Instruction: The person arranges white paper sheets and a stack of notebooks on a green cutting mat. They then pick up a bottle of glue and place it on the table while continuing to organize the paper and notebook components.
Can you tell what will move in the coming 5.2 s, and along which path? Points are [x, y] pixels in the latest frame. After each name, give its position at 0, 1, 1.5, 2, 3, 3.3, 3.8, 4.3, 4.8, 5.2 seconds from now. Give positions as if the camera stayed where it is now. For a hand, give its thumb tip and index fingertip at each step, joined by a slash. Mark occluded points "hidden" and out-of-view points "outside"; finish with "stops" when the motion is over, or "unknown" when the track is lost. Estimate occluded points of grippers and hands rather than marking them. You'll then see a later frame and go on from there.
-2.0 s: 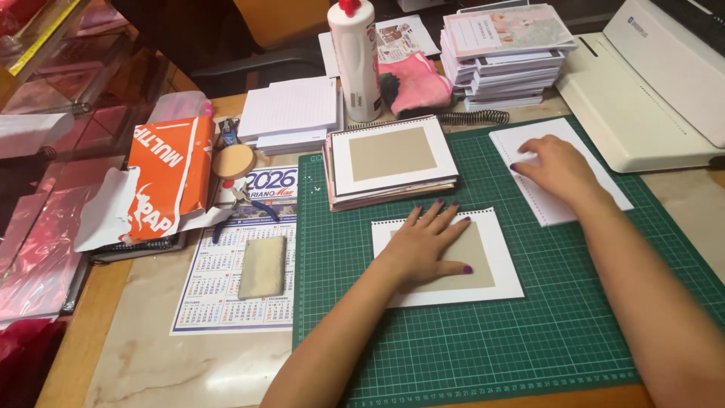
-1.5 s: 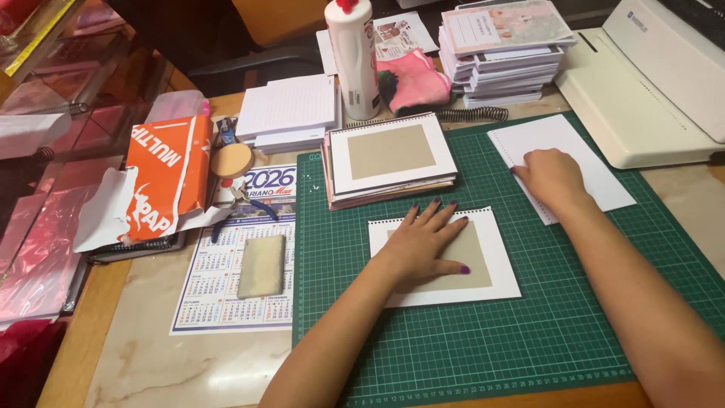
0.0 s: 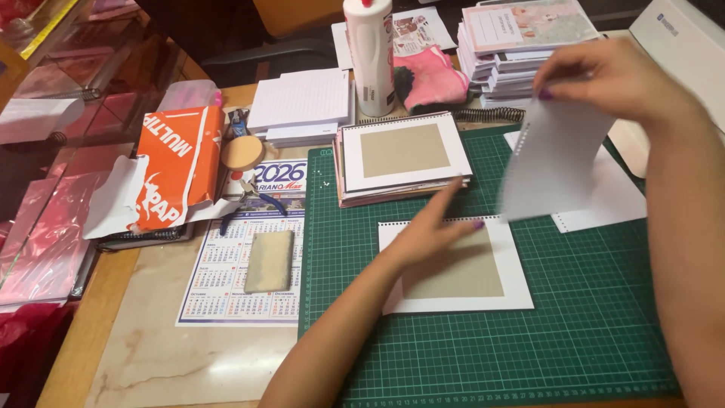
white hole-punched paper sheet: [555, 156] [460, 261] [456, 265] [457, 267] [454, 267] [454, 267] [453, 268] [457, 261] [432, 234] [430, 224]
left hand: [476, 224]/[460, 178] [420, 266]/[417, 219] [417, 295]/[417, 252] [419, 295]/[411, 259] [413, 286]/[405, 263] [414, 283]/[405, 264] [413, 282]/[403, 264] [413, 283]/[410, 260] [400, 230]/[439, 223] [381, 244]/[380, 227]
right hand: [551, 94]/[539, 91] [492, 227]/[491, 201] [502, 273]/[490, 234] [505, 271]/[494, 238] [502, 275]/[491, 239] [502, 275]/[491, 239] [502, 275]/[491, 240] [505, 267]/[509, 210] [503, 257]/[432, 228] [500, 218]/[510, 170]

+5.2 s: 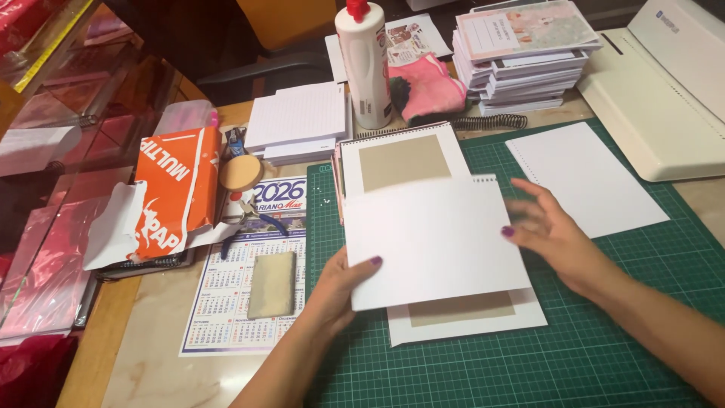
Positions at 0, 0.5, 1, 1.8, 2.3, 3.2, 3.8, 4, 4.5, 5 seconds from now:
white hole-punched paper sheet: [433, 241] [460, 274] [457, 285] stops
left hand: [382, 266]/[381, 246] [406, 316]/[405, 278] [402, 315]/[404, 285] [404, 317]/[405, 286] [404, 317]/[406, 286] [403, 317]/[405, 286] [405, 319]/[392, 261] [405, 320]/[389, 257] [405, 333]/[389, 257] [393, 279]/[373, 240]
right hand: [505, 233]/[514, 181] [529, 272]/[522, 238] [524, 283]/[502, 252] [522, 287]/[502, 252] [522, 287]/[503, 252] [523, 285]/[502, 253] [520, 286]/[502, 254] [521, 287]/[502, 254] [526, 311]/[504, 253] [525, 311]/[503, 251]

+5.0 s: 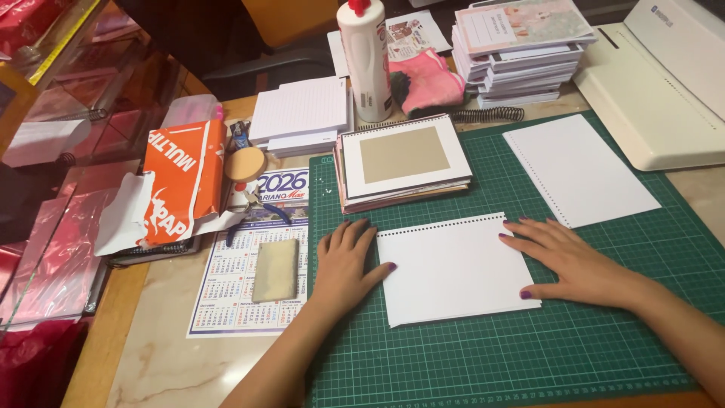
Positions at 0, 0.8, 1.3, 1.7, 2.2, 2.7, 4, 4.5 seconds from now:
white hole-punched paper sheet: [454, 269] [453, 269] [453, 267] [438, 187] [429, 177] [422, 175] [425, 169] [425, 169]
white glue bottle with red nozzle: [366, 61] [366, 61] [366, 61] [366, 61] [366, 61] [366, 61] [312, 140] [327, 204]
left hand: [393, 265]/[374, 228] [395, 258]/[377, 229] [388, 251]/[380, 230] [369, 175]/[353, 150] [366, 160]/[352, 137] [375, 163]/[374, 152] [249, 113]/[253, 100] [251, 103]/[271, 89]
right hand: [522, 296]/[501, 238] [520, 296]/[500, 237] [517, 294]/[497, 237] [526, 223]/[526, 176] [499, 194]/[497, 164] [395, 92]/[398, 55] [295, 149]/[317, 74] [310, 232]/[326, 152]

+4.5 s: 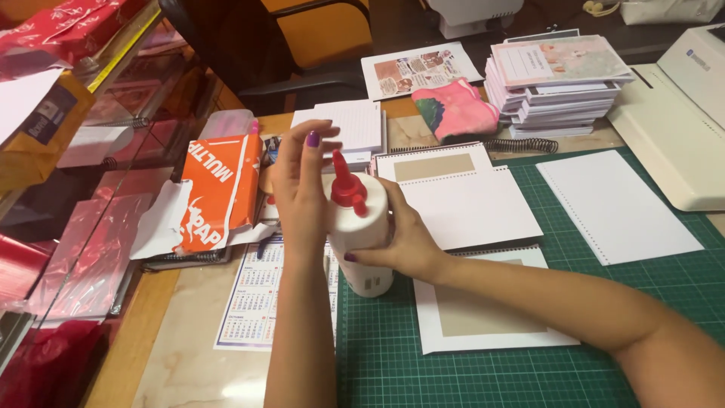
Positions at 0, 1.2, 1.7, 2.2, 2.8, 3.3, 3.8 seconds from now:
left hand: [312, 135]/[329, 122] [475, 230]/[459, 197] [474, 251]/[456, 206] [458, 245]/[456, 208] stops
right hand: [348, 259]/[367, 181] [477, 214]/[474, 185] [480, 210]/[479, 188] [506, 183]/[503, 178] [510, 181]/[509, 187] stops

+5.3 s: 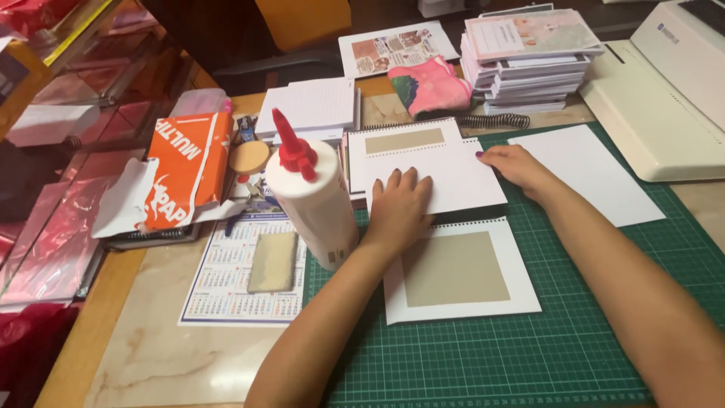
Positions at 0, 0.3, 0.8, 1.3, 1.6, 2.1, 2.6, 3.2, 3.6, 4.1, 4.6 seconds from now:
white hole-punched paper sheet: [433, 178] [433, 181] [434, 179] [435, 178] [434, 177] [430, 178] [430, 180] [427, 178] [428, 179] [452, 168] [445, 159]
left hand: [427, 217]/[427, 182] [429, 218]/[428, 184] [431, 219]/[429, 181] [431, 220]/[430, 180] [429, 220]/[428, 180] [427, 223]/[428, 180] [433, 228]/[427, 181] [431, 231]/[426, 183] [430, 223]/[427, 181] [445, 242]/[445, 202] [436, 234]/[435, 196]
right hand: [477, 158]/[475, 165] [478, 157]/[476, 163] [476, 156]/[473, 162] [478, 155]/[473, 161] [473, 162]/[473, 170] [479, 170]/[478, 181] [474, 182]/[475, 193] [488, 189]/[485, 194] [487, 190]/[485, 194] [511, 167]/[510, 167] [503, 163]/[503, 161]

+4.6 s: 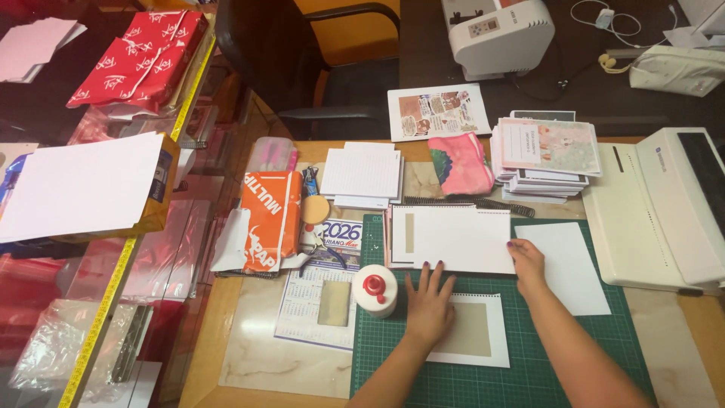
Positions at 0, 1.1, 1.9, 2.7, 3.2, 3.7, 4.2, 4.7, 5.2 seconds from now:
white hole-punched paper sheet: [463, 240] [442, 247] stops
white notebook cover with gray cardboard center: [458, 329] [457, 326] [457, 327] [458, 328] [456, 326] [459, 329] [466, 343] stops
left hand: [448, 305]/[452, 278] [456, 322]/[452, 299] [458, 325]/[454, 301] [447, 335]/[444, 307] [448, 333]/[443, 303] [452, 314]/[447, 289] [410, 246]/[401, 212] [469, 268]/[458, 234] [462, 282]/[442, 243]
right hand: [507, 244]/[508, 241] [490, 248]/[488, 246] [498, 266]/[500, 254] [476, 319]/[479, 292] [475, 318]/[478, 291] [481, 307]/[484, 285] [607, 250]/[595, 220] [508, 254]/[503, 222] [516, 251]/[515, 214]

